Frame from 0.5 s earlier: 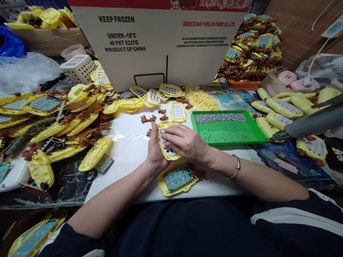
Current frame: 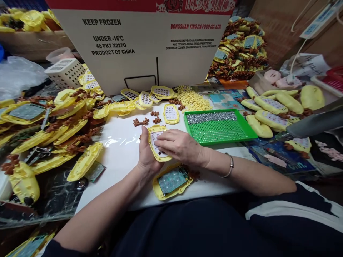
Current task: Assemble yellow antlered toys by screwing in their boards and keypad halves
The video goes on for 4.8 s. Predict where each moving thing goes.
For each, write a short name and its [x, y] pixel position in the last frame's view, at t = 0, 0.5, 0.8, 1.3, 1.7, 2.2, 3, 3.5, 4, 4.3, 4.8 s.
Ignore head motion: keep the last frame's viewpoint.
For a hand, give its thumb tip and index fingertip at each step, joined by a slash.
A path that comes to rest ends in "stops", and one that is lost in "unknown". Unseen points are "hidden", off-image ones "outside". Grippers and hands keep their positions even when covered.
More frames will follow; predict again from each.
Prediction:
yellow toy front shell with key holes: [159, 143] [161, 142] [162, 142] [159, 140] [159, 142] [162, 154] [159, 158] [149, 162] [157, 178] [165, 185] [157, 181]
pale purple keypad: [158, 141] [161, 141] [162, 140] [158, 138] [157, 141] [161, 151] [158, 157] [148, 160] [156, 175] [164, 183] [157, 179]
yellow antlered back shell with circuit board: [173, 182] [173, 182] [173, 182] [173, 182] [173, 182] [173, 182] [173, 182] [173, 182] [180, 176] [186, 176] [196, 172]
small yellow button piece: hidden hidden hidden [174, 104] [163, 148] [166, 167] [164, 175] [155, 175] [158, 192] [167, 201] [163, 195]
left hand: [144, 126]/[162, 120] [145, 122]/[168, 124] [145, 124]/[169, 124] [139, 122]/[164, 121] [136, 125]/[162, 125] [141, 137]/[170, 136] [135, 143]/[167, 141] [124, 147]/[152, 140] [140, 157]/[163, 159] [150, 161]/[173, 166] [132, 162]/[162, 159]
right hand: [158, 148]/[156, 144] [185, 111]/[184, 109] [184, 112]/[183, 111] [177, 108]/[171, 107] [167, 153]/[160, 151] [168, 164]/[166, 164] [167, 184]/[160, 179] [189, 185]/[180, 181] [192, 190]/[182, 175] [191, 178]/[187, 178] [207, 174]/[185, 158]

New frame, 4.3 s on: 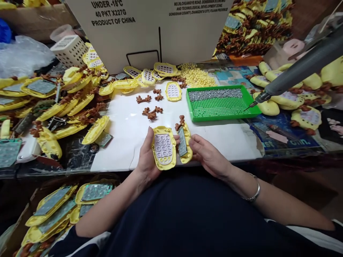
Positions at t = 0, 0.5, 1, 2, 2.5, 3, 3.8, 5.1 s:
yellow toy front shell with key holes: [164, 148] [158, 144] [162, 144] [165, 150] [174, 153] [182, 165] [179, 138] [181, 170]
pale purple keypad: [163, 146] [157, 143] [161, 141] hidden hidden hidden hidden hidden
yellow antlered back shell with circuit board: [184, 142] [193, 137] [171, 136] [168, 147] [175, 152] [182, 164] [179, 136] [181, 168]
left hand: [152, 128]/[172, 132] [135, 128]/[162, 126] [144, 129]/[172, 123] [167, 144]/[172, 128] [167, 144]/[172, 136] [177, 153]/[181, 150] [178, 126]/[175, 123] [182, 154]/[185, 152]
right hand: [187, 139]/[184, 143] [201, 133]/[183, 125] [168, 147]/[165, 125] [171, 143]/[165, 131] [176, 141]/[179, 140] [183, 147]/[186, 153] [182, 137]/[183, 121] [184, 150]/[189, 153]

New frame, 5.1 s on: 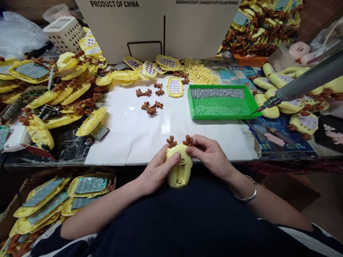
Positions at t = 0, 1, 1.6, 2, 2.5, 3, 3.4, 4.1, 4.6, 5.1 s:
yellow toy front shell with key holes: [179, 167] [185, 143] [184, 135] [191, 132] [189, 143] [188, 142] [184, 142] [186, 137] [215, 145] [218, 143]
yellow antlered back shell with circuit board: [179, 166] [185, 141] [184, 133] [191, 129] [189, 145] [188, 145] [185, 145] [186, 136] [215, 144] [218, 142]
gray electric screwdriver: [307, 81] [307, 81] [307, 81] [307, 81] [307, 81] [307, 81] [307, 81] outside outside outside
left hand: [181, 152]/[184, 150] [173, 138]/[174, 127] [182, 136]/[176, 123] [193, 133]/[186, 122] [190, 150]/[190, 142] [183, 149]/[191, 140] [178, 150]/[182, 138] [194, 130]/[188, 128] [226, 132]/[219, 134] [229, 129]/[219, 130]
right hand: [184, 147]/[188, 150] [199, 134]/[193, 130] [198, 139]/[192, 125] [204, 127]/[196, 124] [195, 149]/[191, 136] [192, 146]/[187, 140] [195, 142]/[189, 136] [291, 59]/[291, 51] [298, 55]/[293, 55] [288, 65]/[276, 65]

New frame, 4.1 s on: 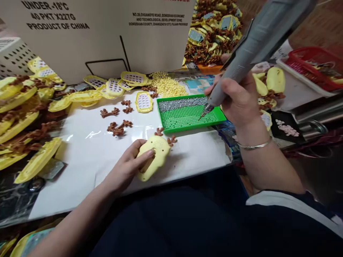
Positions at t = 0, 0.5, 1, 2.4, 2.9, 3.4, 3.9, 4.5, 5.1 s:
yellow toy front shell with key holes: [153, 158] [182, 163] [186, 160] [186, 164] [190, 159] [190, 160] [189, 160] [190, 164] [194, 171]
yellow antlered back shell with circuit board: [153, 157] [182, 162] [186, 159] [186, 163] [191, 158] [190, 159] [190, 159] [190, 163] [194, 170]
gray electric screwdriver: [255, 44] [272, 49] [265, 61] [274, 78] [284, 63] [276, 66] [289, 91] [257, 92] [295, 62]
left hand: [158, 152]/[156, 146] [190, 148]/[188, 148] [194, 143]/[189, 143] [194, 146]/[185, 142] [196, 149]/[193, 144] [196, 149]/[193, 144] [197, 152]/[193, 146] [198, 152]/[193, 150] [199, 163]/[198, 157]
right hand: [223, 79]/[224, 71] [234, 71]/[234, 69] [231, 79]/[226, 78] [216, 123]/[203, 111] [243, 79]/[242, 80] [240, 82]/[240, 81] [249, 99]/[235, 85] [192, 128]/[191, 121] [247, 81]/[246, 82]

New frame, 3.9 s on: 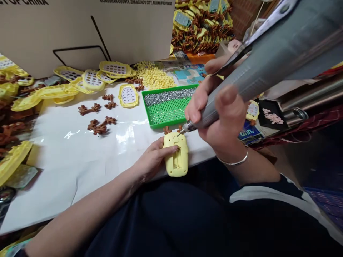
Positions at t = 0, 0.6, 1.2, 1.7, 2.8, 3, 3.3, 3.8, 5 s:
yellow toy front shell with key holes: [176, 155] [176, 159] [180, 166] [172, 149] [156, 145] [157, 146] [159, 142] [163, 142] [159, 145]
yellow antlered back shell with circuit board: [176, 153] [176, 157] [180, 165] [172, 148] [156, 143] [158, 144] [159, 141] [163, 140] [159, 143]
gray electric screwdriver: [268, 68] [228, 76] [276, 43] [261, 53] [300, 87] [307, 92] outside [265, 53] [249, 101]
left hand: [182, 146]/[179, 139] [183, 146]/[179, 144] [184, 158]/[185, 151] [177, 146]/[173, 135] [163, 142]/[156, 128] [165, 142]/[159, 128] [166, 140]/[159, 128] [170, 143]/[164, 129] [164, 141]/[163, 130]
right hand: [223, 82]/[212, 68] [168, 121]/[171, 114] [231, 66]/[231, 68] [227, 70]/[228, 70] [193, 147]/[184, 120] [188, 157]/[185, 138] [257, 92]/[242, 72] [230, 71]/[231, 71] [164, 168]/[156, 125]

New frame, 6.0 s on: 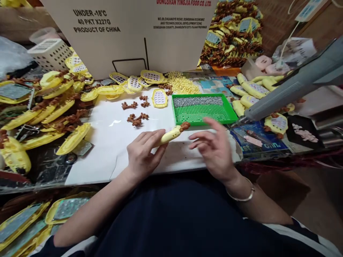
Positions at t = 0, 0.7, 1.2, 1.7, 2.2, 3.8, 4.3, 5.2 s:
yellow toy front shell with key holes: [169, 135] [173, 148] [172, 143] [174, 147] [171, 150] hidden hidden hidden
yellow antlered back shell with circuit board: [170, 137] [174, 150] [174, 145] [176, 149] [172, 155] hidden hidden hidden
left hand: [166, 144]/[169, 133] [177, 151]/[178, 145] [173, 147]/[176, 141] [172, 149]/[177, 144] [162, 137]/[167, 139] [204, 155]/[201, 146] [171, 138]/[172, 136] [58, 77]/[50, 69]
right hand: [197, 146]/[198, 120] [177, 151]/[176, 144] [177, 148]/[177, 142] [177, 149]/[177, 147] [191, 156]/[190, 150] unknown

